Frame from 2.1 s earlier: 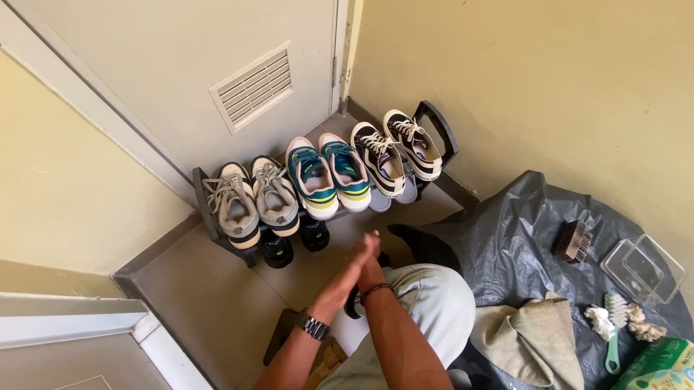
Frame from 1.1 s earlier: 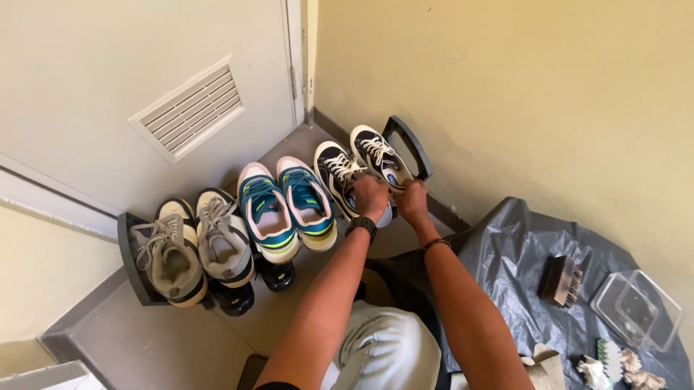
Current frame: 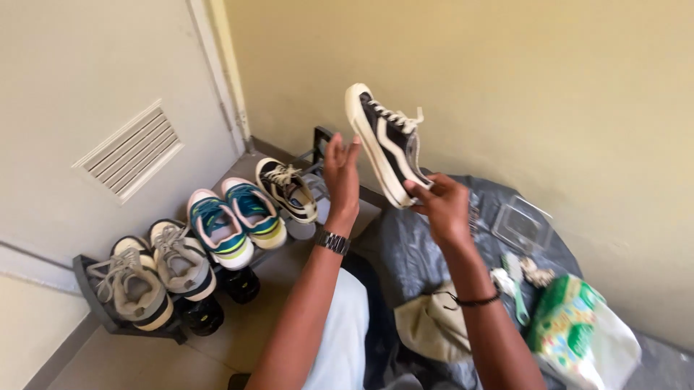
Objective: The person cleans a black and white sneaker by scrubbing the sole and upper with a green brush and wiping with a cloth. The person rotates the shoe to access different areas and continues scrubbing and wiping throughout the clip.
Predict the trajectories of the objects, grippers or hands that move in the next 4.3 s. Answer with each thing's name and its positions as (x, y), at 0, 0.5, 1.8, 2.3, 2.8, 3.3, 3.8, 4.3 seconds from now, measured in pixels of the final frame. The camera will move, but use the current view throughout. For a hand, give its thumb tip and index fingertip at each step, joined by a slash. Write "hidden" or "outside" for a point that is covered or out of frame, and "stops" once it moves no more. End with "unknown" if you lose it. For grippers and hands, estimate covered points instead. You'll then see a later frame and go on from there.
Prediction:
black and white sneaker: (388, 146) (544, 233) (491, 236) (507, 249) (513, 254) (520, 260) (519, 262) (517, 277)
green scrubbing brush: (516, 284) (516, 284) (536, 273) (614, 239) (578, 219) (582, 216) (599, 237) (590, 251)
left hand: (355, 140)/(335, 136) (489, 211)/(499, 198) (471, 238)/(466, 214) (485, 249)/(479, 223) (497, 252)/(487, 226) (498, 262)/(490, 233) (503, 269)/(491, 235) (508, 294)/(497, 252)
right hand: (408, 183)/(416, 184) (549, 298)/(548, 299) (536, 310)/(545, 297) (631, 269)/(624, 259) (591, 234)/(584, 227) (593, 237)/(585, 228) (601, 258)/(600, 250) (597, 257)/(599, 248)

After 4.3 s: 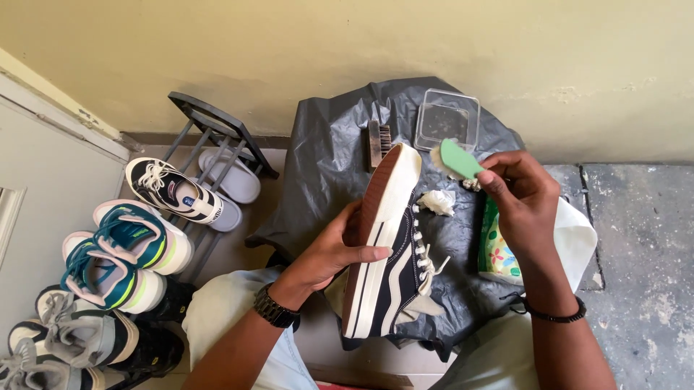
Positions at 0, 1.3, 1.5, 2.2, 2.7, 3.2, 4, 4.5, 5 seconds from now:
black and white sneaker: (385, 245) (391, 252) (392, 251) (394, 255) (392, 256) (391, 256) (388, 264) (388, 260) (378, 299)
green scrubbing brush: (471, 167) (450, 184) (449, 184) (459, 172) (450, 194) (462, 174) (446, 216) (466, 180) (494, 211)
left hand: (389, 260)/(380, 204) (403, 260)/(391, 208) (403, 259)/(391, 208) (402, 264)/(393, 213) (398, 266)/(389, 214) (397, 265)/(386, 216) (393, 274)/(385, 218) (393, 274)/(383, 221) (376, 317)/(377, 245)
right hand: (478, 171)/(480, 159) (456, 180)/(468, 184) (451, 182)/(465, 184) (464, 174)/(478, 184) (456, 189)/(472, 196) (469, 181)/(484, 191) (449, 208)/(463, 212) (474, 185)/(484, 192) (501, 209)/(505, 207)

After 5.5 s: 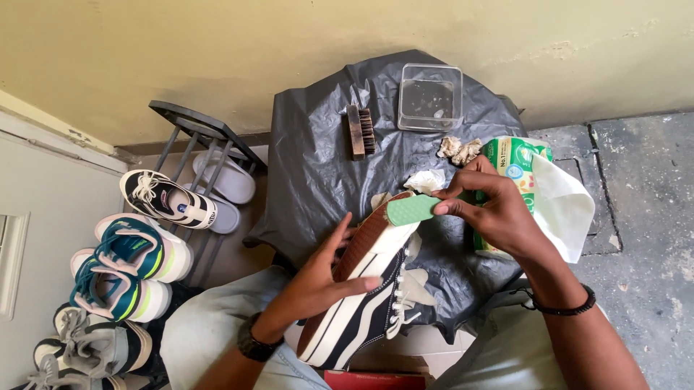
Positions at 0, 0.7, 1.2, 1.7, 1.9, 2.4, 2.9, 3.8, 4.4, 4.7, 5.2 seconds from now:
black and white sneaker: (363, 284) (357, 278) (354, 284) (352, 282) (355, 278) (357, 281) (355, 284) stops
green scrubbing brush: (426, 207) (430, 192) (424, 208) (406, 229) (418, 209) (436, 190) (394, 237) (448, 176) (423, 192) (440, 180) (419, 201)
left hand: (374, 281)/(348, 212) (380, 276)/(352, 214) (379, 274)/(356, 217) (376, 274)/(357, 218) (378, 273)/(359, 219) (377, 273)/(360, 222) (380, 275)/(359, 220) (371, 278)/(361, 226) (359, 275)/(356, 230) (354, 273)/(351, 231) (363, 269)/(354, 233)
right hand: (434, 210)/(440, 204) (438, 192)/(439, 190) (429, 201)/(435, 198) (422, 205)/(427, 213) (424, 202)/(431, 204) (439, 180)/(450, 182) (396, 220)/(413, 227) (452, 168)/(465, 173) (428, 188)/(440, 197) (446, 178)/(456, 185) (423, 197)/(433, 197)

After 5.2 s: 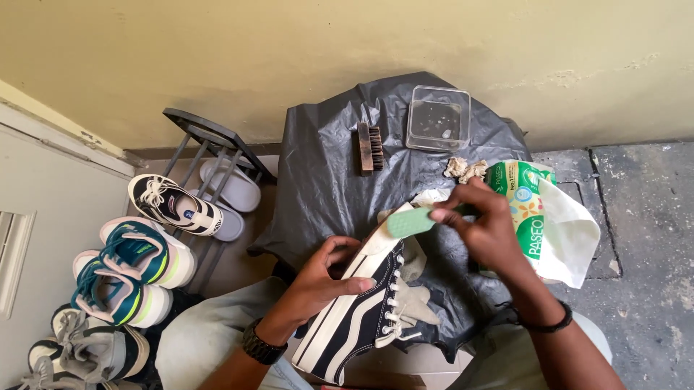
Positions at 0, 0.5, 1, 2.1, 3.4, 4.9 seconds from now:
black and white sneaker: (356, 295) (356, 295) (355, 295) (308, 279) (310, 294) (315, 309)
green scrubbing brush: (426, 219) (407, 236) (444, 197) (447, 255) hidden (436, 309)
beige cloth: (412, 297) (412, 297) (412, 297) (412, 297) (400, 289) (375, 276)
left hand: (369, 283)/(360, 246) (371, 284)/(360, 246) (372, 284)/(359, 247) (314, 282)/(301, 224) (328, 299)/(315, 237) (347, 307)/(323, 252)
right hand: (431, 214)/(439, 215) (418, 230)/(426, 230) (450, 192)/(463, 199) (453, 266)/(455, 268) (441, 280)/(443, 261) (392, 235)/(383, 222)

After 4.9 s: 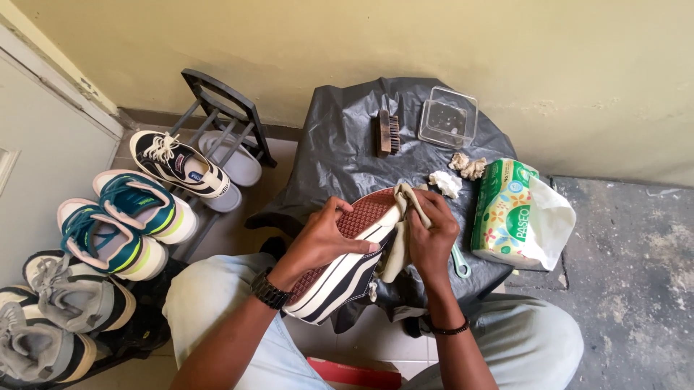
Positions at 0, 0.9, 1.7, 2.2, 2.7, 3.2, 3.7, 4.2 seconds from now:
black and white sneaker: (345, 256) (343, 257) (346, 256) (345, 235) (309, 202) (313, 206) (390, 235) (409, 228)
green scrubbing brush: (458, 258) (458, 258) (458, 258) (458, 258) (458, 258) (458, 258) (458, 258) (464, 207)
beige cloth: (403, 230) (403, 224) (411, 227) (423, 234) (428, 246) (391, 262) (455, 263) (455, 263)
left hand: (380, 251)/(352, 210) (371, 255)/(347, 214) (370, 255)/(348, 213) (350, 236)/(336, 187) (303, 207)/(293, 157) (310, 206)/(298, 161) (398, 220)/(377, 189) (420, 216)/(391, 190)
right hand: (413, 202)/(409, 188) (400, 219)/(399, 201) (417, 217)/(415, 203) (435, 207)/(432, 208) (487, 213)/(472, 196) (425, 196)/(432, 179) (458, 224)/(457, 218) (458, 232)/(461, 212)

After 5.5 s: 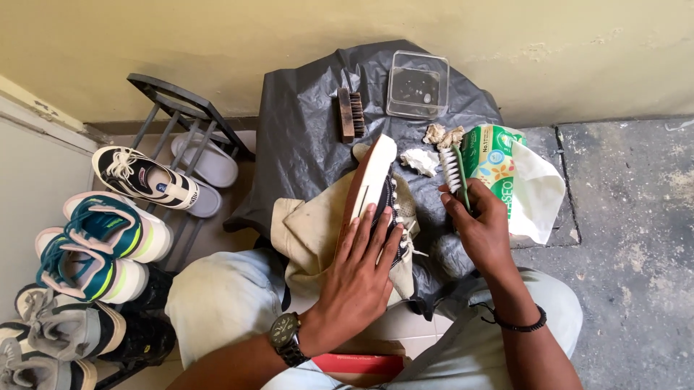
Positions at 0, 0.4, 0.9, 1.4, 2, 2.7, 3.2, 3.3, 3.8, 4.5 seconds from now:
black and white sneaker: (372, 211) (361, 218) (356, 234) (352, 259) (361, 262) (363, 263) (325, 244) (328, 245) stops
green scrubbing brush: (458, 184) (472, 183) (503, 192) (506, 193) (506, 194) (494, 201) (494, 185) (495, 165) (423, 90) (423, 89)
left hand: (386, 271)/(403, 226) (371, 253)/(397, 211) (329, 264)/(373, 225) (327, 249)/(339, 213) (318, 282)/(303, 258) (339, 271)/(313, 234) (293, 236)/(282, 219) (294, 235)/(283, 218) (298, 245)/(281, 207) (302, 247)/(285, 207)
right hand: (444, 195)/(442, 195) (453, 193)/(453, 192) (468, 195)/(469, 195) (479, 198)/(478, 189) (476, 201)/(481, 193) (466, 207)/(467, 195) (482, 195)/(492, 174) (483, 179)/(492, 162) (441, 102)/(437, 95) (442, 101)/(440, 97)

